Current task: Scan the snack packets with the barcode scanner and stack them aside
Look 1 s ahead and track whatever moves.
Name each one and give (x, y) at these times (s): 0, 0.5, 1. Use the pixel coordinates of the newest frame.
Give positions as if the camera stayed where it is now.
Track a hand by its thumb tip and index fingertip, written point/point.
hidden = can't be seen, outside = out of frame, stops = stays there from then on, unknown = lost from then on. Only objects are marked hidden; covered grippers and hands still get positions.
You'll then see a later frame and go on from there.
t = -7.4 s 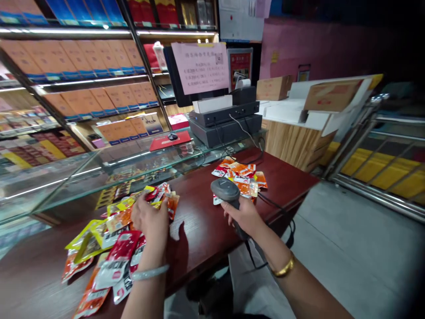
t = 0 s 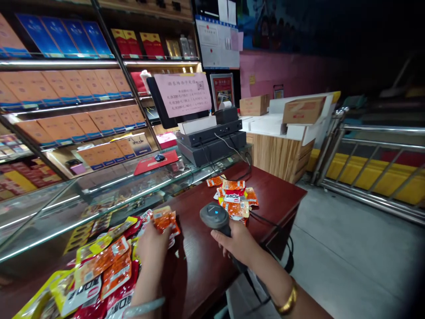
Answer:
gray barcode scanner: (216, 219) (228, 204) hidden
right hand: (208, 234)/(216, 235) (221, 215)/(226, 215) unknown

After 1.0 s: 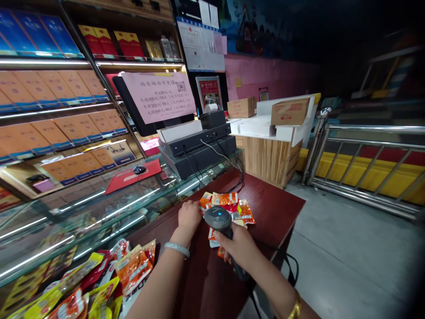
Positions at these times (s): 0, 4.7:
left hand: (199, 210)/(201, 209) (213, 224)/(210, 229)

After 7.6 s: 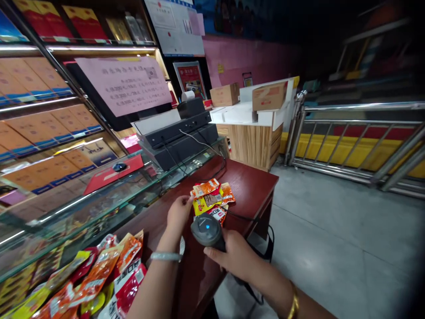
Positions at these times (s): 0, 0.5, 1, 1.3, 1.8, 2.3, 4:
gray barcode scanner: (208, 232) (216, 224) (188, 250) (158, 288) (178, 270) (207, 233) (173, 271)
orange snack packet: (205, 188) (201, 188) (145, 228) (105, 272) (89, 279) hidden hidden
orange snack packet: hidden hidden (203, 191) (203, 191) (203, 191) (203, 191) (112, 266)
left hand: (190, 197)/(191, 201) (193, 185)/(188, 191) (142, 222)/(138, 238) (115, 253)/(111, 275) (79, 271)/(70, 290) (186, 201)/(186, 196) (122, 273)/(109, 277)
right hand: (199, 253)/(204, 247) (208, 242)/(209, 234) (178, 279)/(184, 276) outside (167, 309)/(169, 292) (198, 256)/(200, 244) (163, 305)/(174, 301)

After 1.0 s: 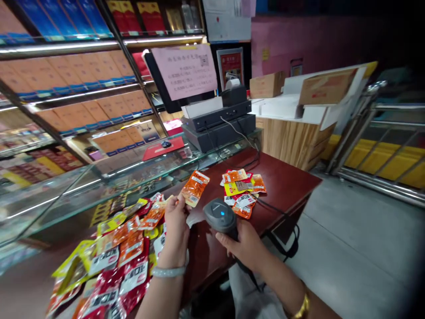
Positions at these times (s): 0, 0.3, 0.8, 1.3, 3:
gray barcode scanner: (220, 217) (197, 236) (210, 230) (236, 210) (208, 229)
orange snack packet: (195, 188) (169, 209) (153, 213) hidden hidden
orange snack packet: (235, 175) (235, 175) (235, 175) (235, 175) (162, 212)
left hand: (185, 186)/(181, 198) (167, 203)/(163, 217) (143, 209)/(137, 218) (218, 181)/(217, 177) (167, 220)/(158, 220)
right hand: (211, 235)/(215, 236) (189, 259)/(194, 259) (202, 252)/(202, 243) (228, 225)/(228, 218) (200, 248)/(206, 250)

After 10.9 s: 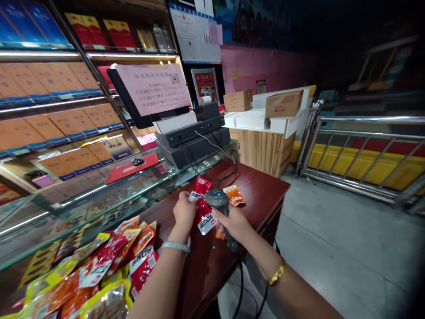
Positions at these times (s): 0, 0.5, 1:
gray barcode scanner: hidden (190, 214) (189, 224)
red snack packet: (200, 190) (181, 206) (159, 227)
red and white snack packet: (206, 218) (182, 265) (182, 265)

